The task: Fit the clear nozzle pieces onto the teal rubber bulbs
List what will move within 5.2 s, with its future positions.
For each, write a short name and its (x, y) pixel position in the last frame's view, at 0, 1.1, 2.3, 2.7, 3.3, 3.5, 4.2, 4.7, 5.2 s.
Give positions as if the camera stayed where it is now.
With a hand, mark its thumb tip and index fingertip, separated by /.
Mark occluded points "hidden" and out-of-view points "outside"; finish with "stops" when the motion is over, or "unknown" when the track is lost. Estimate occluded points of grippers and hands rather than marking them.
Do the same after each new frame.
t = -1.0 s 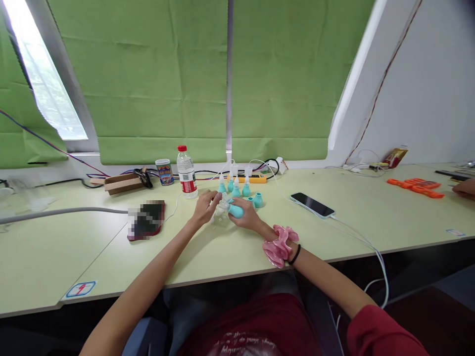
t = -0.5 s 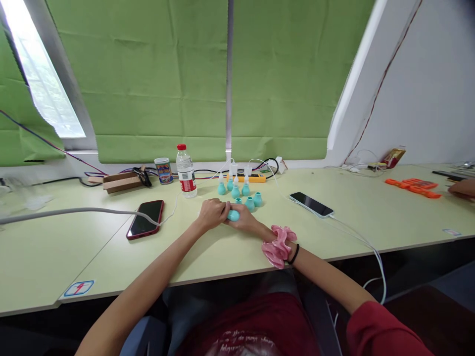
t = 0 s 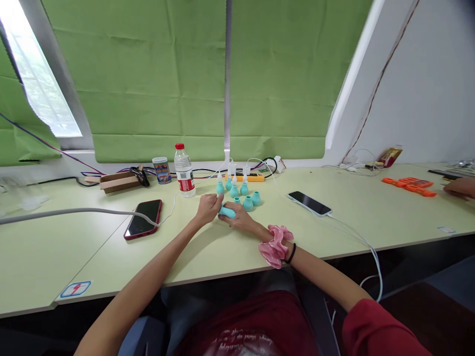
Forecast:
pair of teal rubber bulbs: (228, 212) (229, 214) (233, 209) (255, 185) (268, 194) (269, 195) (262, 201) stops
teal rubber bulb: (234, 191) (234, 191) (234, 191) (234, 191) (234, 191) (234, 191) (234, 191) (234, 191) (232, 202)
left hand: (223, 194)/(216, 210) (218, 191)/(204, 203) (219, 191)/(214, 205) (218, 186)/(210, 198) (225, 198)/(222, 195) (225, 195)/(222, 192) (230, 190)/(230, 186) (235, 182)/(227, 169) (231, 167)/(228, 167)
right hand: (220, 216)/(222, 216) (220, 220)/(220, 216) (226, 213)/(225, 210) (244, 187)/(247, 185) (265, 193)/(266, 191) (264, 195)/(267, 191) (255, 209)/(260, 198) (255, 205)/(262, 195) (258, 202)/(264, 191)

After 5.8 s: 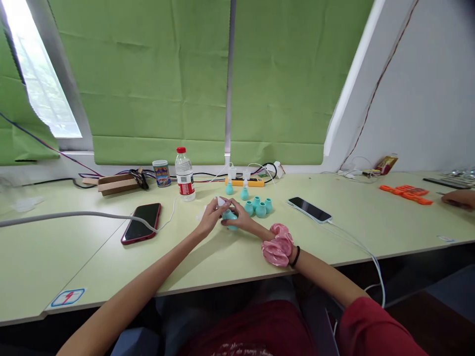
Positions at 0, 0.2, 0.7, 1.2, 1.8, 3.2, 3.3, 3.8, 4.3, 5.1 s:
teal rubber bulb: (229, 215) hidden hidden hidden hidden hidden hidden hidden (244, 216) (245, 216)
left hand: (228, 201)/(230, 203) (226, 205)/(224, 208) (223, 202)/(220, 218) (222, 204)/(223, 216) (218, 203)/(215, 215) (220, 206)/(225, 202) (223, 207)/(226, 205) (230, 211)/(231, 212) (228, 211)/(229, 207) (229, 214)/(233, 210)
right hand: (223, 220)/(225, 206) (230, 229)/(227, 214) (230, 232)/(225, 221) (228, 226)/(227, 218) (230, 221)/(229, 214) (229, 223)/(229, 212) (230, 223)/(229, 212) (226, 223)/(230, 211) (234, 208)/(236, 210) (233, 216)/(234, 216)

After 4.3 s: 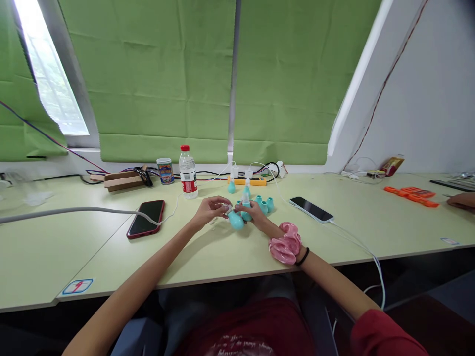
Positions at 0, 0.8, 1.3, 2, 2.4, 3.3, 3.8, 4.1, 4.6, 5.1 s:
left hand: (230, 208)/(231, 205) (231, 211)/(235, 207) (229, 208)/(231, 211) (230, 209)/(231, 209) (230, 210)/(231, 210) (227, 210)/(228, 214) (227, 210)/(227, 215) (229, 211)/(229, 215) (226, 210)/(229, 213) (222, 207)/(222, 213)
right hand: (236, 206)/(237, 208) (234, 214)/(236, 214) (232, 214)/(236, 214) (232, 215)/(241, 217) (232, 214)/(241, 217) (233, 217)/(241, 219) (232, 215)/(239, 217) (232, 214)/(236, 216) (232, 215)/(240, 218) (237, 207)/(244, 213)

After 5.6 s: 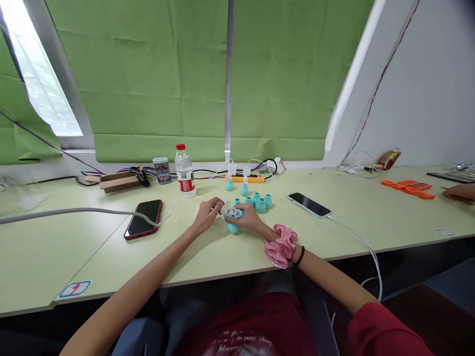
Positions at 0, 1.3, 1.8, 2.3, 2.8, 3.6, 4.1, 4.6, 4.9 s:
teal rubber bulb: (232, 226) (232, 215) (229, 214) (233, 216) (237, 218) stops
left hand: (222, 205)/(224, 208) (220, 206)/(217, 207) (221, 207)/(227, 199) (230, 222)/(233, 210) (222, 214)/(228, 208) (229, 209)/(232, 204) stops
right hand: (227, 219)/(231, 217) (230, 209)/(239, 214) (228, 209)/(232, 212) (235, 210)/(238, 209) (235, 210)/(239, 205) (233, 212)/(232, 207) (237, 208)/(232, 205) stops

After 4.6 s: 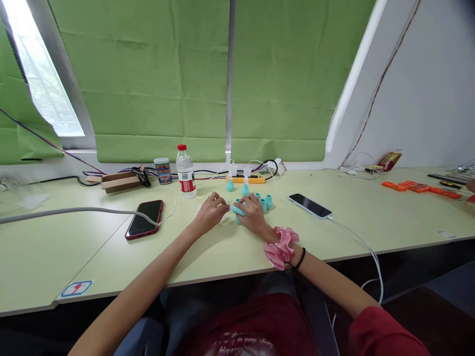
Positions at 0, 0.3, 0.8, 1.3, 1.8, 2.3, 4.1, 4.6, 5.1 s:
smartphone in red case: (144, 220) (144, 220) (144, 220) (144, 220) (144, 220) (144, 220) (147, 215) (148, 216) (150, 247)
teal rubber bulb: (239, 211) (239, 210) (239, 211) (239, 210) (239, 209) (233, 219) (233, 196) stops
left hand: (229, 208)/(230, 210) (227, 208)/(229, 211) (228, 207)/(228, 211) (219, 200)/(220, 202) (221, 203)/(223, 207) (229, 206)/(220, 221) (153, 226)/(154, 222) (156, 226)/(140, 212) (152, 270)/(137, 255)
right hand: (238, 209)/(233, 206) (239, 208)/(234, 205) (238, 209)/(233, 206) (237, 208)/(233, 204) (234, 210)/(232, 204) (224, 222)/(227, 217) unknown

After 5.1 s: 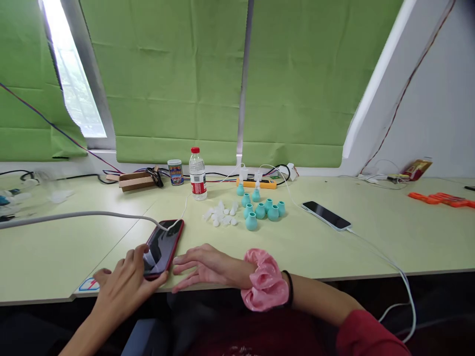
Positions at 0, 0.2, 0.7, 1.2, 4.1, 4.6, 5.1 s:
smartphone in red case: (163, 248) (168, 268) (222, 273) (225, 268) (164, 227) stops
teal rubber bulb: (256, 196) (256, 196) (256, 196) (256, 196) (257, 195) (232, 230) (237, 226)
clear plastic nozzle: (258, 180) (258, 180) (258, 180) (258, 180) (258, 179) (222, 226) (228, 219)
left hand: (163, 272)/(149, 254) (168, 299)/(154, 275) (197, 291)/(195, 262) (216, 265)/(215, 249) (237, 213)/(240, 209) (213, 192)/(217, 208) (232, 205)/(222, 218)
right hand: (176, 266)/(180, 260) (162, 297)/(172, 273) (235, 261)/(214, 265) (226, 273)/(223, 255) (264, 182)/(263, 180) (232, 238)/(230, 237) (233, 229)/(227, 216)

